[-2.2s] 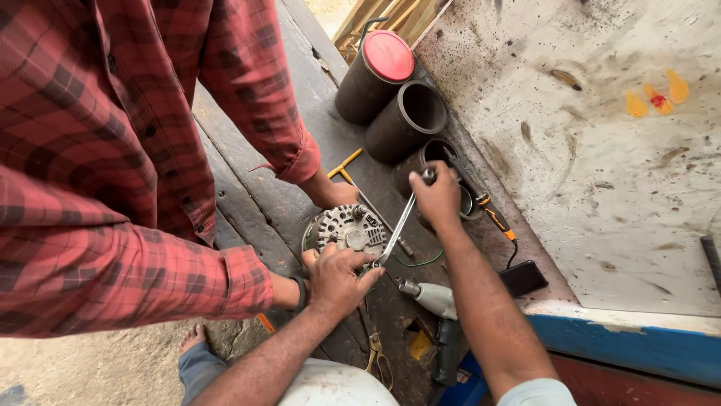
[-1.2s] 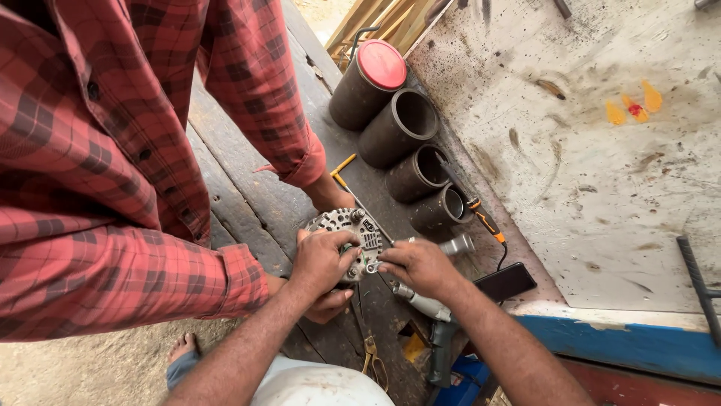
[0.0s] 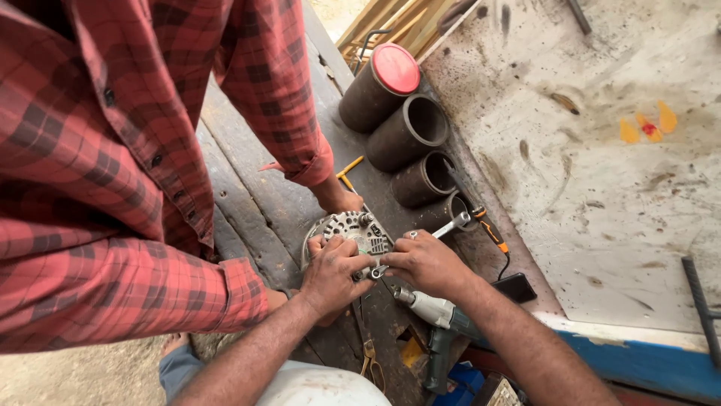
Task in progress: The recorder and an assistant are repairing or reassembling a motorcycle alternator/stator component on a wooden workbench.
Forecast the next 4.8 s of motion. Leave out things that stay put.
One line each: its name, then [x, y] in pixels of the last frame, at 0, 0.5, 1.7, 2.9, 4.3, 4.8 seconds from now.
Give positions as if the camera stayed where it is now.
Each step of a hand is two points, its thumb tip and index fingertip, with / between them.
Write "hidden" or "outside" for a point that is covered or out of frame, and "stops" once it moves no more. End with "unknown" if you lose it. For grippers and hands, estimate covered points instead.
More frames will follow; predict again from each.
long offset ring spanner: [420, 245] [437, 262] [419, 228] [417, 305] [413, 226] [417, 310]
right hand: [388, 279]/[382, 264] [397, 267]/[398, 254] [393, 273]/[389, 261] [378, 285]/[387, 281] [389, 274]/[386, 261] [383, 274]/[388, 272]

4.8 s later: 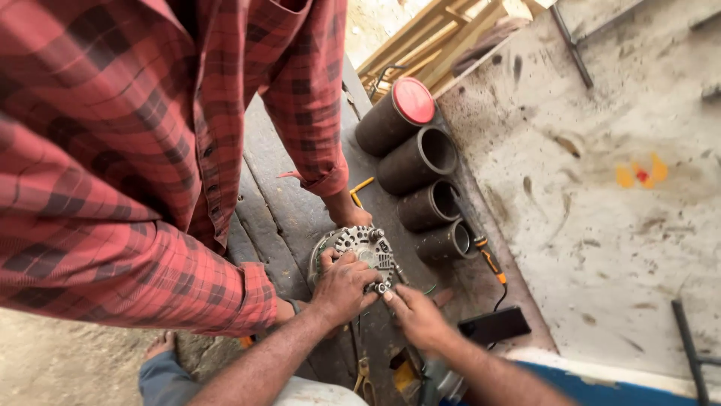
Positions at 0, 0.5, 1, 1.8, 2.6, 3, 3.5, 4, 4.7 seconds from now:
long offset ring spanner: [419, 334] [421, 252] [428, 284] [439, 302] [407, 242] [408, 245] [404, 348] [418, 250] [396, 232]
right hand: [389, 294]/[393, 294] [391, 291]/[391, 281] [389, 298]/[396, 289] [401, 285]/[403, 297] [386, 287]/[387, 281] [382, 290]/[379, 279] [385, 299]/[381, 308] [386, 284]/[387, 278] [386, 282]/[381, 280]

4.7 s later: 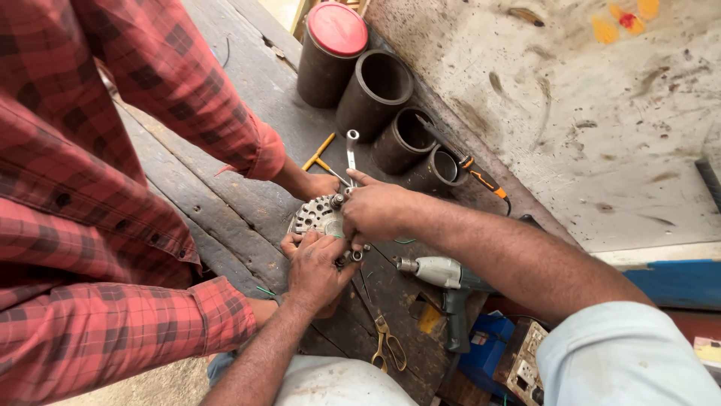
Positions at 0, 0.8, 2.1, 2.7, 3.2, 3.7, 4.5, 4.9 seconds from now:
long offset ring spanner: [354, 192] [415, 235] [397, 307] [391, 212] [402, 221] [411, 238] [393, 213] [381, 205]
left hand: [361, 263]/[348, 252] [360, 264]/[350, 249] [356, 263]/[352, 250] [357, 265]/[349, 249] [351, 278]/[353, 251] [349, 277]/[347, 252] [360, 271]/[345, 249] [359, 271]/[344, 248]
right hand: [361, 246]/[356, 245] [374, 250]/[384, 250] [373, 274]/[370, 284] [362, 247]/[364, 230] [375, 254]/[375, 240] [370, 263]/[376, 252] [364, 258]/[373, 241] [369, 257]/[374, 237]

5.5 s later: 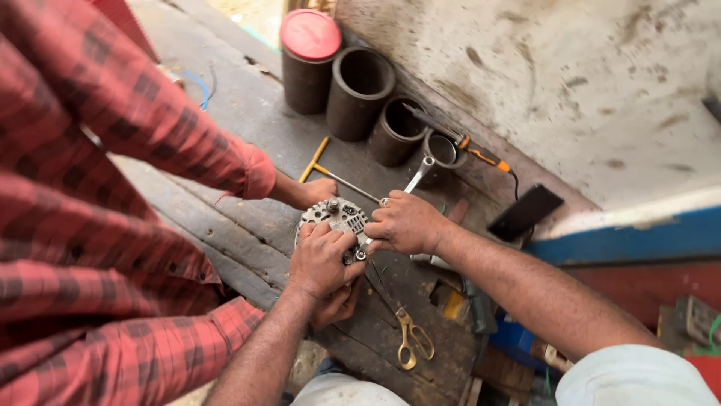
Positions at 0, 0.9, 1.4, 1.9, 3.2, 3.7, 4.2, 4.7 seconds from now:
long offset ring spanner: [394, 208] [418, 242] [419, 251] [419, 269] [405, 235] [400, 228] [403, 241] [402, 257]
left hand: [363, 262]/[349, 247] [359, 262]/[343, 245] [358, 264]/[344, 240] [355, 260]/[342, 232] [347, 271]/[337, 221] [345, 269]/[334, 219] [347, 264]/[330, 219] [346, 262]/[329, 224]
right hand: [371, 254]/[381, 234] [359, 257]/[382, 253] [360, 256]/[385, 260] [364, 240]/[388, 247] [357, 254]/[365, 244] [357, 253]/[364, 240] [356, 255]/[369, 248] [355, 258]/[370, 255]

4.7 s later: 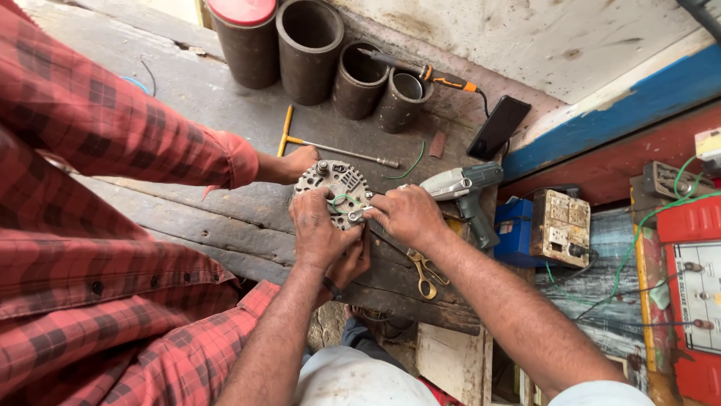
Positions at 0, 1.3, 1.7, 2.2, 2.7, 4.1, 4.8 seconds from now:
long offset ring spanner: [408, 200] [420, 194] [405, 172] [416, 186] [423, 200] [386, 214] [384, 221]
left hand: [357, 223]/[330, 192] [357, 226]/[329, 191] [358, 228]/[328, 193] [359, 224]/[326, 195] [360, 219]/[326, 195] [257, 227]/[250, 223] [292, 318]/[291, 313]
right hand: [365, 215]/[378, 208] [374, 197]/[384, 196] [372, 200]/[378, 193] [372, 203]/[382, 195] [368, 206]/[387, 206] [385, 201]/[381, 179] [391, 214]/[391, 180]

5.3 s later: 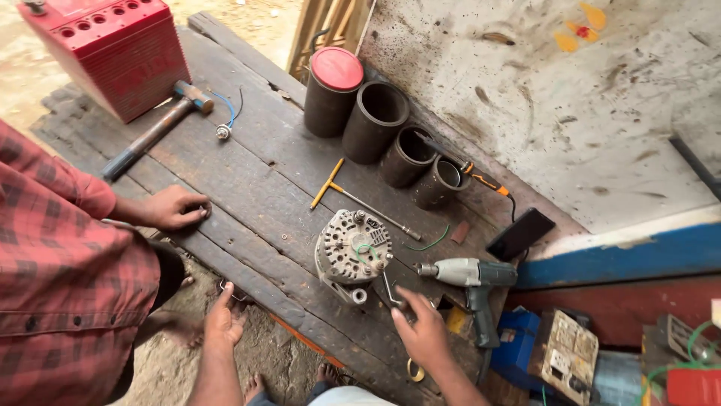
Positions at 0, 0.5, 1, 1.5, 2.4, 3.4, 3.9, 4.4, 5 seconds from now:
wooden tool drawer: [234, 293] [228, 278] [238, 298] [220, 291] [220, 291] [220, 291] hidden hidden hidden
left hand: [232, 286]/[230, 292] [238, 270]/[236, 282] [231, 317]/[223, 334] [225, 306]/[232, 302] [225, 329]/[226, 330] [393, 269]/[351, 205] [386, 270]/[361, 203] [384, 264]/[350, 204] [385, 261]/[351, 203]
right hand: [396, 312]/[399, 288] [407, 377]/[413, 361] [388, 376]/[391, 357] [379, 383]/[382, 362] [389, 382]/[384, 366] [411, 249]/[418, 265] [402, 244]/[403, 259] [401, 240]/[406, 249] [401, 240]/[405, 250]

